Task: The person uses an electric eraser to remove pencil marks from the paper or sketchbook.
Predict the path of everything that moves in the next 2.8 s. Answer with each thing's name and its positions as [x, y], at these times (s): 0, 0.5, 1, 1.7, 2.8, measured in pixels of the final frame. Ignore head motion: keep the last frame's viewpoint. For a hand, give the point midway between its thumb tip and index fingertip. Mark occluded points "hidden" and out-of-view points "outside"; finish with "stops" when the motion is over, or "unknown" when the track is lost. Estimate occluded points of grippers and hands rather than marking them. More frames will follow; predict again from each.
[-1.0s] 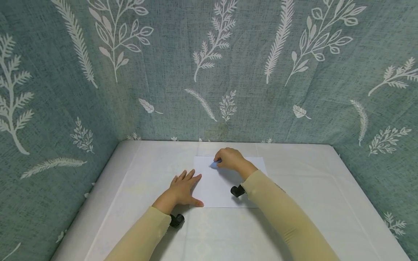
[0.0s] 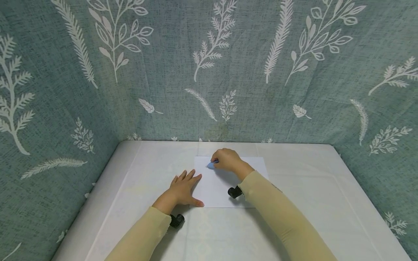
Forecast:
blue electric eraser: [212, 165] [226, 165] [253, 166] [283, 175] [285, 181]
right hand: [207, 164] [220, 165] [247, 165] [276, 173] [276, 177]

